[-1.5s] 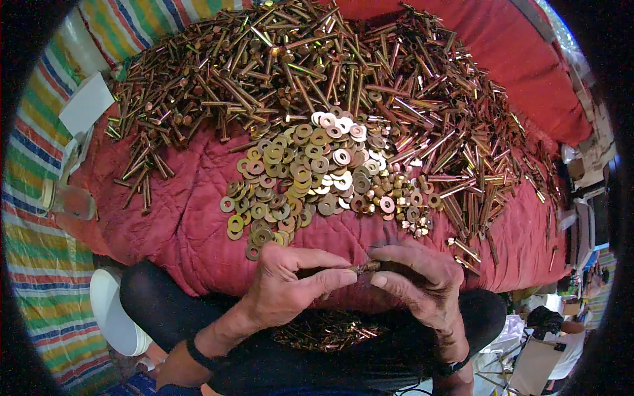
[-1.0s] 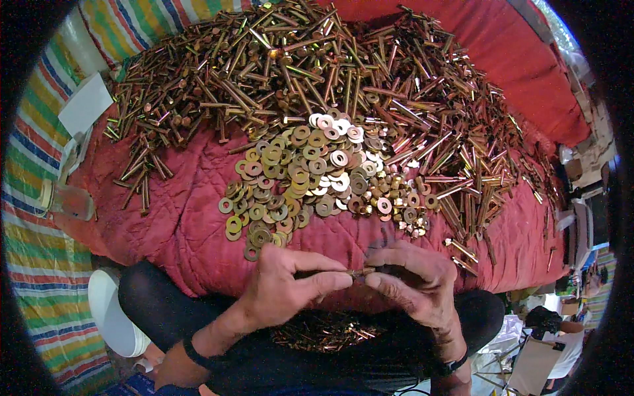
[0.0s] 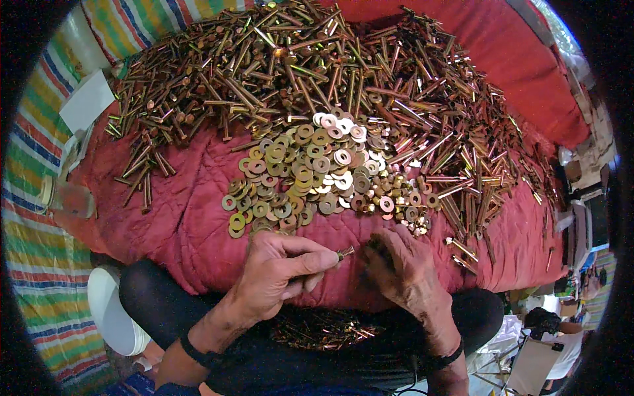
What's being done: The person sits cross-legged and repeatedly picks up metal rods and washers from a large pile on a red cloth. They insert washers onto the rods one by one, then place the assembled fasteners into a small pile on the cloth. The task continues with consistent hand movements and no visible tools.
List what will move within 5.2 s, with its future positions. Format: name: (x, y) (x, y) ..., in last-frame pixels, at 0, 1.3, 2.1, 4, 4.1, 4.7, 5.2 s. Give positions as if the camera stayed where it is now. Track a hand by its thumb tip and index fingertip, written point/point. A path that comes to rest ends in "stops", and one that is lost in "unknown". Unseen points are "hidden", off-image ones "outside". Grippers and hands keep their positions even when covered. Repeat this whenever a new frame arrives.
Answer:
brass bolt with sleeve: (325, 260) (333, 284) (331, 272) (335, 295) (335, 296) (343, 290) (334, 273)
brass hex nut: hidden (369, 282) (370, 269) (371, 290) (370, 292) (374, 282) (370, 266)
left hand: (330, 256)/(335, 262) (344, 287)/(341, 285) (343, 281)/(342, 272) (345, 290)/(346, 291) (343, 291)/(345, 295) (339, 294)/(347, 277) (348, 282)/(344, 273)
right hand: (372, 257)/(374, 235) (368, 292)/(369, 275) (369, 286)/(377, 260) (367, 299)/(372, 275) (366, 303)/(370, 280) (376, 271)/(371, 274) (369, 279)/(373, 251)

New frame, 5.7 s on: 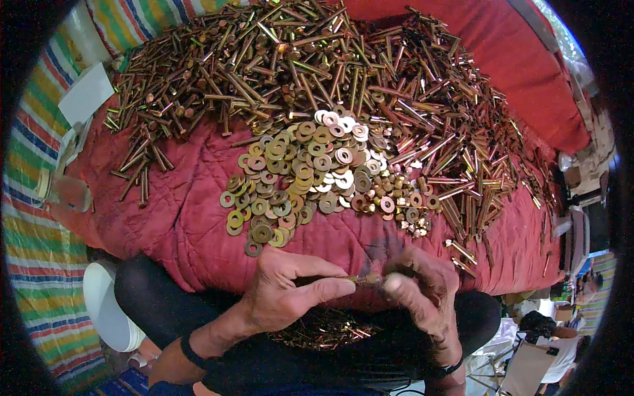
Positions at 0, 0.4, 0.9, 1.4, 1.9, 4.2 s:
left hand: (347, 289)/(346, 280) (347, 290)/(349, 283) (346, 288)/(348, 285) (345, 290)/(347, 294) (347, 320)/(349, 307) (235, 133)/(257, 107)
right hand: (378, 282)/(381, 275) (371, 293)/(377, 271) (359, 297)/(369, 274) (363, 302)/(368, 284) (468, 273)/(487, 259) (333, 148)/(329, 126)

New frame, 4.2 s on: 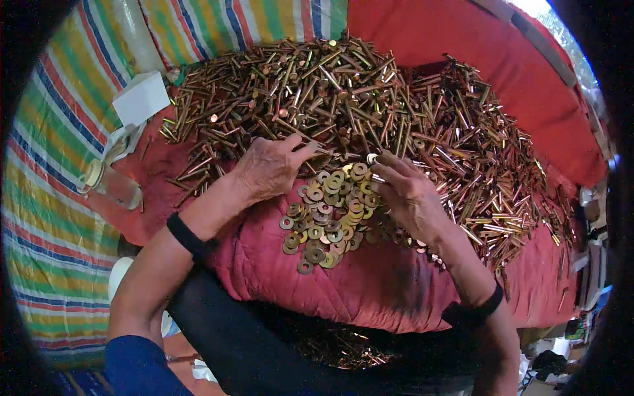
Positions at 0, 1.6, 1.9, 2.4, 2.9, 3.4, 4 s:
long brass bolt: hidden (376, 287) (389, 302) (384, 304) (369, 301) (371, 302) (374, 304)
flat brass washer: hidden (418, 285) (422, 298) (395, 303) (386, 301) hidden hidden
brass sleeve tube: hidden (430, 286) (429, 301) (410, 312) (410, 304) (397, 304) (381, 304)
left hand: (293, 163)/(315, 144) (379, 290)/(383, 286) (391, 308)/(394, 297) (382, 307)/(390, 294) (377, 307)/(378, 297) (391, 287)/(398, 306) (384, 308)/(388, 300)
right hand: (379, 187)/(377, 167) (422, 290)/(425, 273) (415, 305)/(421, 287) (401, 320)/(404, 292) (409, 316)/(406, 288) (376, 341)/(367, 319) (402, 252)/(401, 235)

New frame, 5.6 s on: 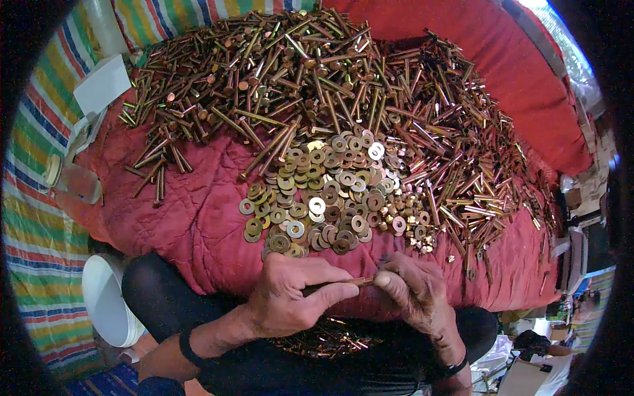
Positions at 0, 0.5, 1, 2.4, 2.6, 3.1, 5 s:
long brass bolt: (263, 153) (263, 153) (263, 153) (260, 138) (284, 151) (333, 236) (326, 284)
flat brass washer: hidden hidden hidden hidden hidden (383, 228) (304, 285)
brass sleeve tube: hidden hidden hidden hidden hidden (398, 222) (332, 283)
left hand: (353, 292)/(350, 277) (347, 284)/(348, 280) (347, 285)/(347, 287) (256, 157)/(249, 150) (268, 164)/(276, 165) (324, 240)/(322, 248) (345, 252)/(358, 249)
right hand: (376, 278)/(380, 277) (372, 291)/(378, 270) (368, 296)/(374, 271) (449, 198)/(440, 192) (395, 234)/(388, 213) (380, 236)/(381, 227) (355, 273)/(358, 245)

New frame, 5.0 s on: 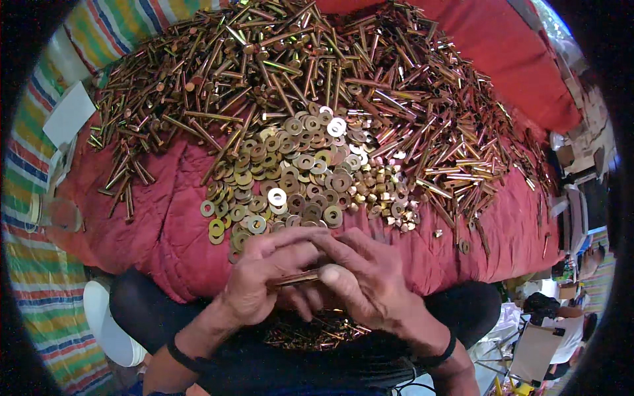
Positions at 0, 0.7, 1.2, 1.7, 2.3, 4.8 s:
long brass bolt: (295, 279) (302, 257) (301, 263) (308, 270) (311, 271) hidden
brass sleeve tube: (300, 277) (312, 253) (309, 262) (315, 270) (318, 270) hidden
brass hex nut: hidden hidden (343, 255) (352, 266) (352, 262) hidden
long brass bolt: (221, 156) (221, 156) (221, 156) (221, 156) (221, 156) (251, 186)
left hand: (308, 243)/(328, 236) (306, 255)/(311, 252) (303, 256)/(306, 267) (321, 273)/(319, 269) (319, 272)/(319, 273) (256, 199)/(259, 176)
right hand: (322, 265)/(322, 233) (354, 222)/(358, 211) (346, 267)/(341, 246) (348, 258)/(357, 261) (344, 274)/(354, 256) (345, 229)/(346, 206)

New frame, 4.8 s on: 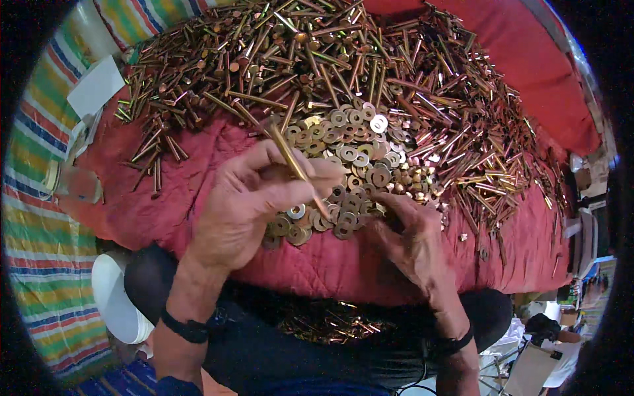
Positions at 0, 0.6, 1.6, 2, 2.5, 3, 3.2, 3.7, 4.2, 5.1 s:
long brass bolt: (298, 170) (327, 220) (369, 243) (353, 238) (344, 239) (342, 241) (338, 239) (342, 243) (346, 250) (354, 264)
flat brass washer: hidden (381, 226) (370, 246) (355, 238) hidden hidden hidden hidden hidden hidden
brass sleeve tube: hidden (394, 218) (424, 215) (417, 210) (359, 241) (352, 239) (350, 236) (353, 240) (356, 248) (363, 263)
brass hex nut: hidden hidden hidden hidden hidden hidden hidden hidden (394, 235) (387, 258)
left hand: (307, 183)/(311, 160) (338, 228)/(341, 217) (362, 250)/(363, 243) (342, 241)/(343, 234) (352, 235)/(361, 225) (345, 250)/(353, 234) (343, 248)/(352, 231) (348, 249)/(353, 237) (352, 254)/(356, 249) (359, 275)/(356, 261)
right hand: (377, 224)/(381, 201) (387, 232)/(391, 209) (463, 193)/(423, 182) (415, 204)/(423, 176) (371, 247)/(372, 218) (422, 230)/(425, 215) (419, 230)/(424, 216) (423, 221)/(424, 208) (388, 249)/(388, 219) (388, 248)/(390, 259)

